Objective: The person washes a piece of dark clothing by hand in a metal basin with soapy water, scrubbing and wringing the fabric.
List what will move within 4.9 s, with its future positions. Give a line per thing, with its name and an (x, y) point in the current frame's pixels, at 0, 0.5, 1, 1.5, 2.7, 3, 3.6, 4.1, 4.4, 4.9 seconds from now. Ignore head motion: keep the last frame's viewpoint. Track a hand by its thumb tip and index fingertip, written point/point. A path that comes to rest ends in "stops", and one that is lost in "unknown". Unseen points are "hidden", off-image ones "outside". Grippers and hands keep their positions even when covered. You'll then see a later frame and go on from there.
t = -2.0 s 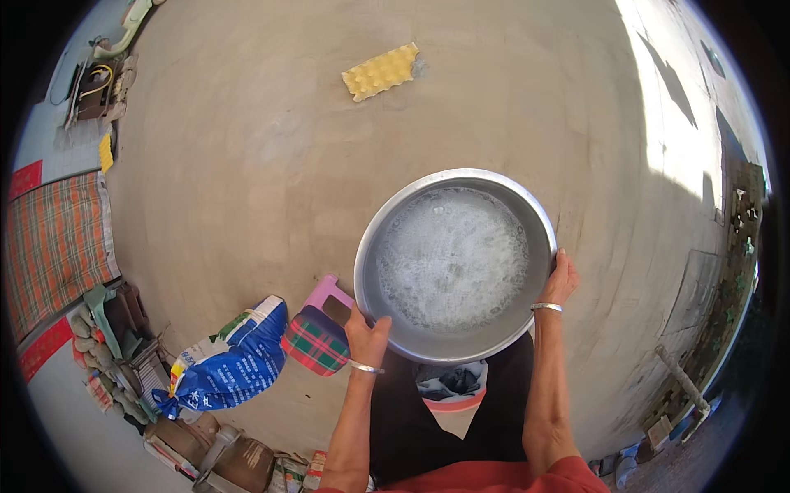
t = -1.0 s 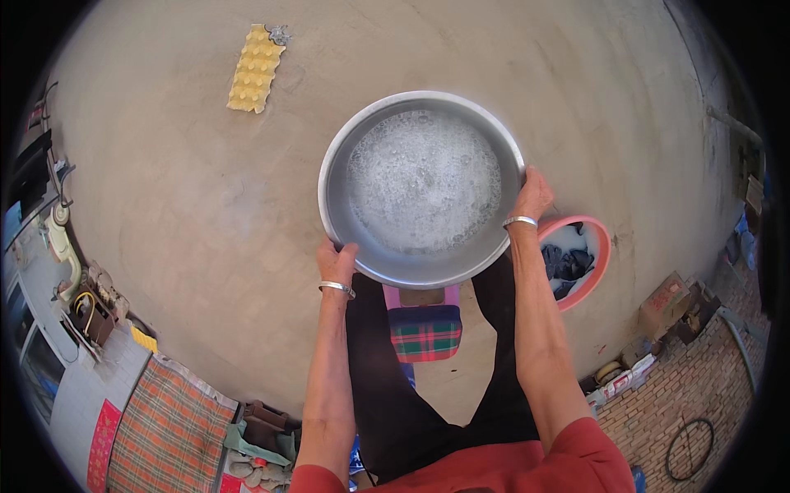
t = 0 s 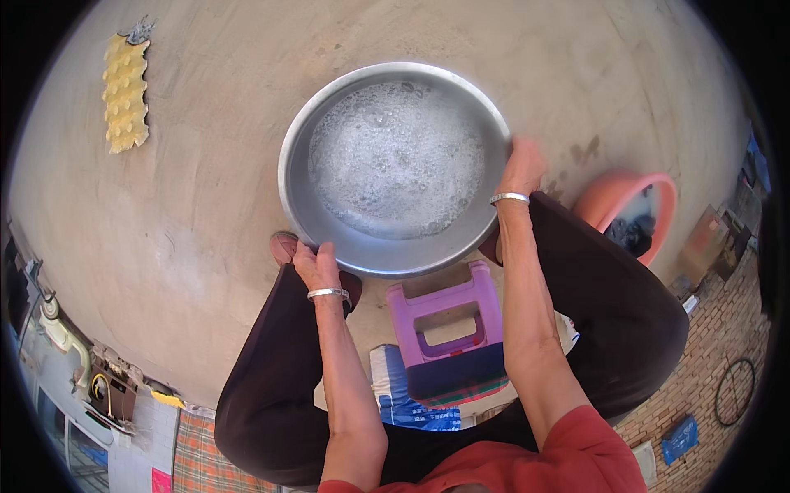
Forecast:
round metal basin: (396, 169) (390, 151) (480, 230) stops
dark dotted garment: (621, 238) (621, 238) (621, 238) (592, 242) (654, 329) (638, 296) (679, 377) (688, 359) (681, 353) (679, 358)
left hand: (326, 241)/(320, 232) (312, 204)/(287, 202) (352, 217)/(310, 172) (718, 331)/(740, 300) (637, 306)/(647, 292) (632, 292)/(633, 281) (664, 346)/(685, 291) (654, 357)/(700, 311) (655, 337)/(663, 322) (660, 340)/(667, 327)
right hand: (518, 136)/(517, 156) (557, 271)/(601, 235) (635, 324)/(643, 319) (568, 238)/(605, 225) (659, 341)/(660, 333) (615, 291)/(645, 282) (686, 378)/(696, 372) (694, 372)/(704, 364) (679, 379)/(692, 359) (701, 383)/(727, 320)

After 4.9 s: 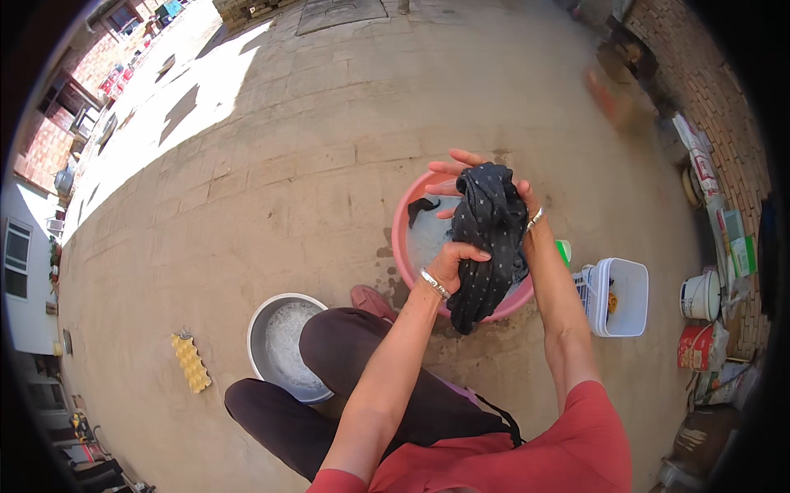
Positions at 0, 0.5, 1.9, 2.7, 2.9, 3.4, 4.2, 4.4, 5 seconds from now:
dark dotted garment: (488, 234) (500, 233) (504, 223) (493, 216) (498, 218) (476, 281) (471, 300) (475, 294) (485, 288)
left hand: (481, 257)/(499, 235) (515, 249)/(512, 234) (517, 242)/(513, 220) (510, 249)/(476, 211) (491, 249)/(463, 213) (465, 230)/(498, 248) (473, 270)/(490, 285) (486, 273)/(484, 282) (479, 244)/(494, 244)
right hand: (531, 184)/(450, 149) (499, 173)/(500, 179) (508, 172)/(499, 165) (490, 227)/(487, 199) (505, 225)/(500, 194) (480, 322)/(470, 294) (477, 222)/(467, 228) (474, 227)/(472, 233) (485, 241)/(506, 220)

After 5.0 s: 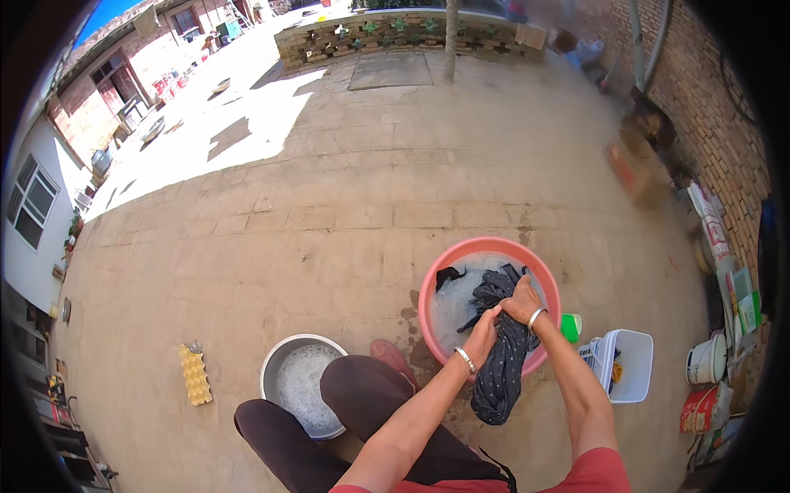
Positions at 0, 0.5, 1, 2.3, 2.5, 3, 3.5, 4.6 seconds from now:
dark dotted garment: (500, 346) (494, 321) (503, 326) (519, 323) (524, 325) (515, 325) (509, 338) (491, 297)
left hand: (499, 305)/(512, 307) (487, 295)/(512, 307) (496, 307)/(516, 321) (517, 311)/(525, 302) (511, 308)/(528, 316) (501, 303)/(517, 317) (532, 330)/(507, 301) (480, 288)/(440, 255)
right hand: (503, 304)/(524, 286) (519, 317)/(513, 300) (548, 279)/(514, 273) (562, 267)/(542, 273) (562, 263)/(528, 259) (574, 289)/(544, 276) (521, 284)/(525, 294) (524, 302)/(514, 282)

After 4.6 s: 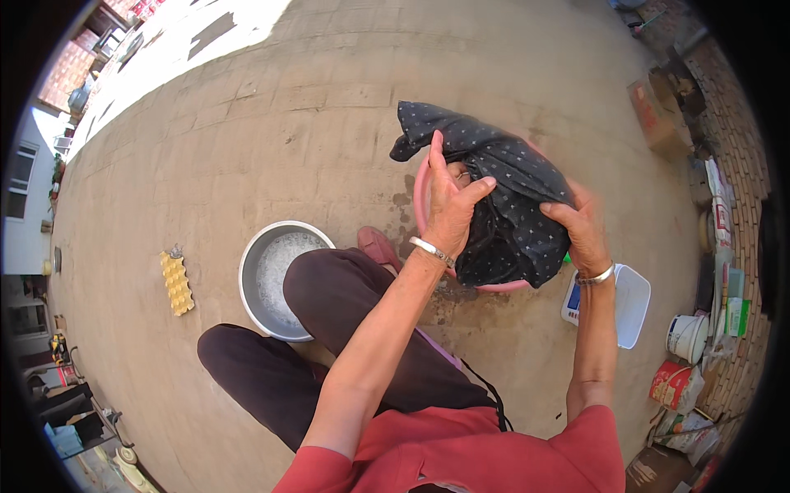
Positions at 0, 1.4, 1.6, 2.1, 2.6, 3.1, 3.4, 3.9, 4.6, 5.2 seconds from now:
dark dotted garment: (506, 191) (283, 276) (296, 279) (302, 271) (314, 282) (300, 282) (301, 272) (307, 283) (320, 293) (313, 286)
left hand: (494, 177)/(447, 133) (278, 283)/(269, 272) (290, 295)/(277, 286) (317, 299)/(297, 279) (326, 302)/(307, 279) (292, 283)/(286, 282) (298, 285)/(290, 277) (326, 300)/(289, 302) (316, 296)/(303, 292) (335, 307)/(297, 289)
right hand: (545, 205)/(534, 179) (287, 261)/(288, 251) (310, 265)/(305, 248) (314, 289)/(295, 271) (321, 287)/(303, 271) (305, 273)/(298, 268) (321, 286)/(317, 278) (308, 278)/(298, 251) (299, 282)/(307, 280) (324, 292)/(308, 271)

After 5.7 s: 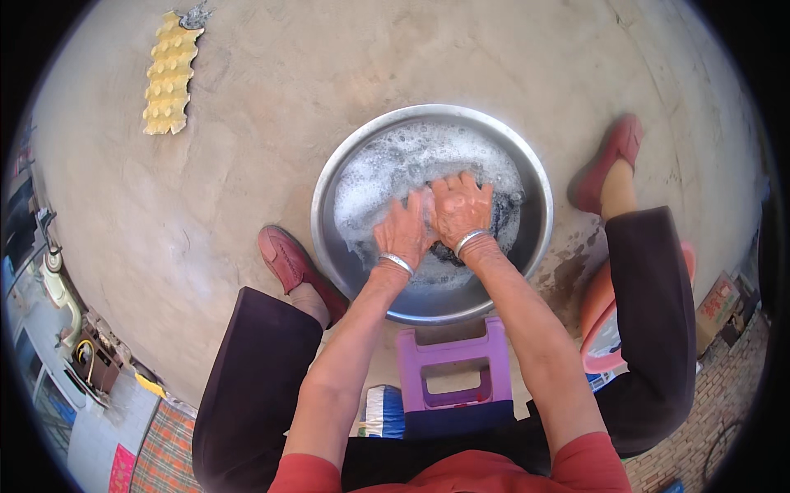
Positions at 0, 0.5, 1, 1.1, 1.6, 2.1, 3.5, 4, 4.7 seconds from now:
dark dotted garment: (447, 229) (450, 215) (436, 215) (443, 222) (447, 211) (438, 221) (452, 216) (446, 208) (439, 221)
left hand: (439, 234)/(415, 195) (459, 264)/(455, 226) (437, 246)/(418, 201) (441, 237)/(416, 203) (442, 246)/(448, 216) (430, 244)/(394, 209) (434, 239)/(413, 211) (428, 244)/(427, 218) (436, 231)/(401, 201)
right hand: (432, 204)/(439, 195) (475, 194)/(490, 184) (428, 231)/(424, 203) (430, 219)/(430, 198) (471, 176)/(471, 174) (422, 238)/(428, 209) (426, 207)/(432, 191) (468, 195)/(479, 186) (424, 207)/(432, 192)

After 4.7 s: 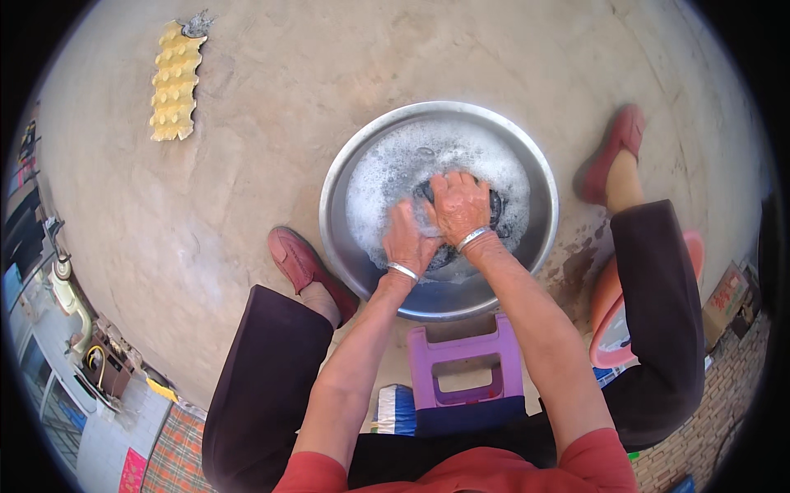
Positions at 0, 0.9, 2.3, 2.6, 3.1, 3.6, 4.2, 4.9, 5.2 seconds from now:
dark dotted garment: (447, 218) (446, 216) (450, 226) (444, 200) (441, 217) (447, 215) (454, 225) (433, 216) (432, 194)
left hand: (444, 228)/(409, 199) (435, 256)/(417, 199) (435, 234)/(416, 216) (437, 204)/(401, 185) (446, 264)/(429, 216) (449, 216)/(417, 186) (446, 259)/(433, 206) (435, 204)/(402, 196) (429, 215)/(405, 193)
right hand: (432, 204)/(440, 189) (432, 215)/(440, 176) (435, 207)/(445, 203) (440, 163)/(448, 173) (460, 224)/(476, 196) (437, 175)/(446, 177) (462, 218)/(477, 188) (432, 163)/(438, 165) (471, 152)/(476, 152)

